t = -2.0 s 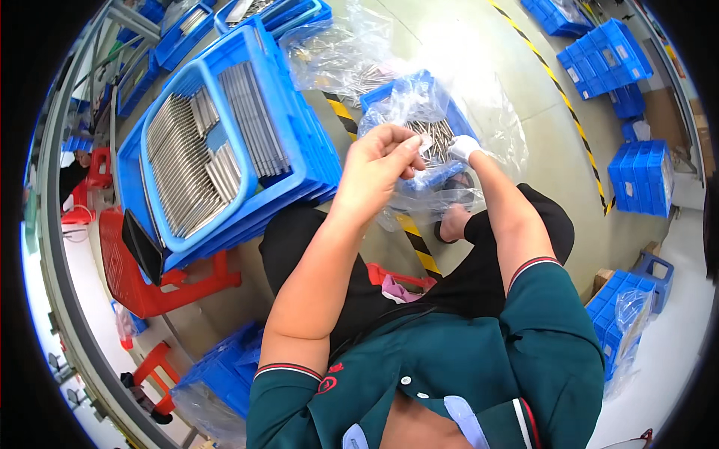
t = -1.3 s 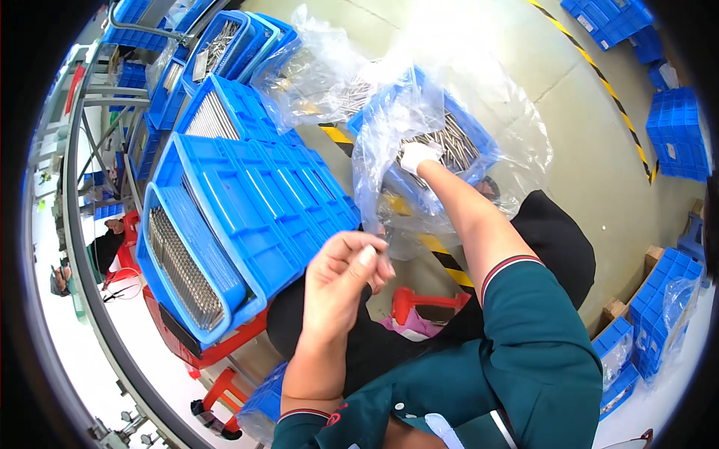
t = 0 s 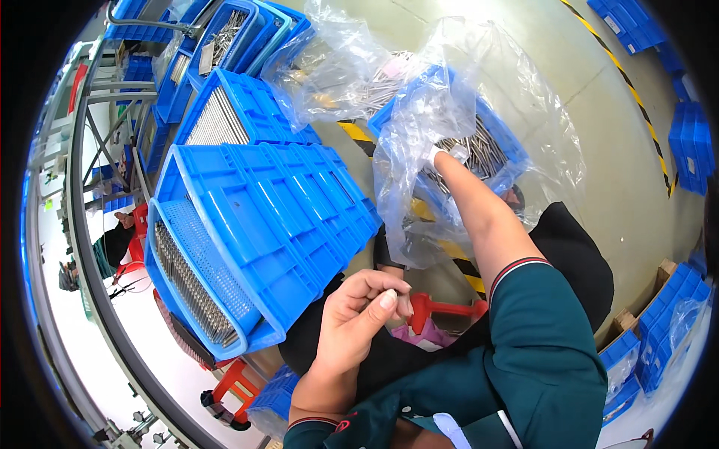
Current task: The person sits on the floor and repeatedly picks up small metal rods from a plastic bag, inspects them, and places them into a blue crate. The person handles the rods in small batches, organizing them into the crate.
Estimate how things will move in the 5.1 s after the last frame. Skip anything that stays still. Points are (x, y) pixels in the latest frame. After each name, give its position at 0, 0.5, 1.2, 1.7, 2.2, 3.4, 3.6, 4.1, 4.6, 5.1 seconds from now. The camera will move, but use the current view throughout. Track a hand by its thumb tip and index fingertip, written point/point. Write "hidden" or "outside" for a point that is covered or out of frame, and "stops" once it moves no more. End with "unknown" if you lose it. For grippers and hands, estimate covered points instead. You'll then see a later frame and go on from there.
bunch of small metal rods: hidden hidden hidden hidden hidden hidden hidden (470, 166) (428, 315) (414, 289)
left hand: (391, 294)/(402, 287) (401, 300)/(410, 292) (409, 311)/(418, 301) (404, 313)/(414, 302) (404, 310)/(413, 301) (405, 313)/(416, 304) (403, 314)/(414, 306) (352, 284)/(381, 284) (430, 309)/(441, 303) (326, 275)/(351, 276)
right hand: (408, 138)/(400, 124) (446, 151)/(443, 146) (459, 173)/(456, 165) (456, 176)/(456, 171) (448, 183)/(449, 182) (464, 187)/(467, 181) (466, 182)/(467, 177) (488, 181)/(491, 182) (420, 316)/(427, 316) (405, 301)/(412, 297)

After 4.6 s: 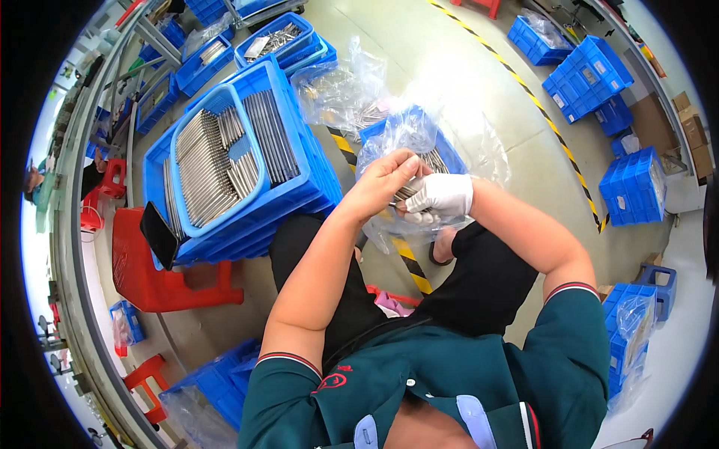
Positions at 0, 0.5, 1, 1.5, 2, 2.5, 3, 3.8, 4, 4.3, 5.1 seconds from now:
bunch of small metal rods: (409, 193) (407, 157) (408, 151) (407, 152) (406, 150) (406, 145) (406, 150) (405, 153) (405, 154) (400, 159) (397, 170)
left hand: (418, 160)/(420, 175) (361, 136)/(371, 146) (374, 139)/(384, 144) (380, 147)/(382, 151) (373, 142)/(383, 145) (381, 143)/(388, 145) (372, 139)/(375, 142) (387, 153)/(385, 156) (377, 146)/(375, 150) stops
right hand: (400, 207)/(403, 212) (402, 160)/(402, 172) (405, 153)/(408, 154) (403, 156)/(408, 156) (403, 154)/(408, 153) (406, 149)/(409, 150) (405, 154)/(411, 157) (402, 159)/(408, 162) (402, 159)/(408, 163) (397, 164)/(403, 167) (392, 173)/(402, 195)

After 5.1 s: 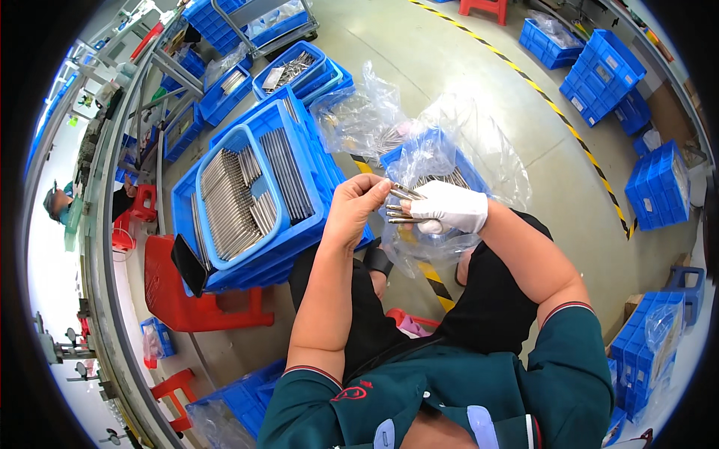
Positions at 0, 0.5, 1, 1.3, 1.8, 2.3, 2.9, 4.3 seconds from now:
bunch of small metal rods: (407, 204) (405, 209) (405, 213) (405, 216) (405, 207) (404, 208) (413, 191) (404, 219)
left hand: (388, 182)/(390, 186) (391, 194)/(392, 192) (393, 193)/(393, 191) (394, 198)/(393, 197) (386, 186)/(391, 188) (390, 187)/(398, 189) (361, 169)/(370, 174) (389, 172)/(384, 179)
right hand: (401, 208)/(413, 229) (402, 214)/(409, 231) (400, 221)/(406, 232) (399, 223)/(409, 235) (399, 216)/(409, 227) (399, 216)/(410, 227) (409, 197)/(412, 210) (400, 207)/(400, 229)

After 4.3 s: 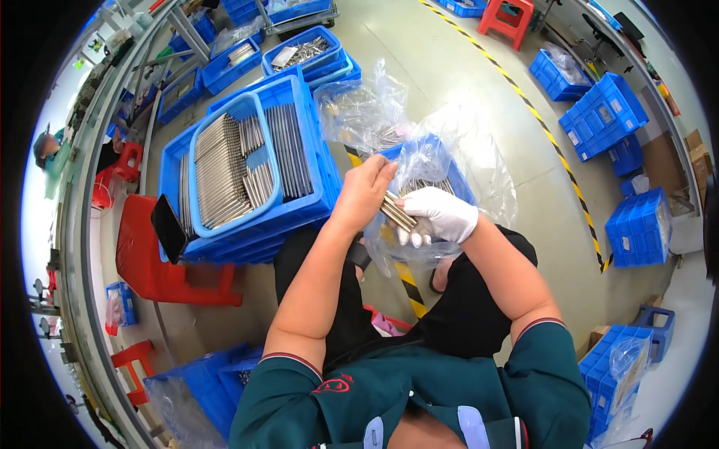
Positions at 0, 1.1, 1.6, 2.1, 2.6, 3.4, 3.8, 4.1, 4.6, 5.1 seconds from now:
bunch of small metal rods: (400, 213) (411, 174) (415, 173) (415, 178) (414, 183) (416, 176) (411, 185) stops
left hand: (394, 165)/(386, 172) (370, 155)/(379, 169) (379, 163)/(383, 173) (384, 170)/(392, 171) (380, 173)/(384, 174) (375, 162)/(377, 168) (386, 174)/(385, 179) (386, 175)/(385, 180) (389, 176)/(388, 180) (377, 168)/(374, 172)
right hand: (399, 201)/(394, 223) (413, 180)/(405, 188) (417, 180)/(422, 186) (416, 184)/(420, 185) (416, 189)/(418, 185) (416, 186)/(419, 189) (412, 195)/(415, 200) (410, 194)/(413, 203) (406, 191)/(412, 203) (406, 190)/(411, 197)

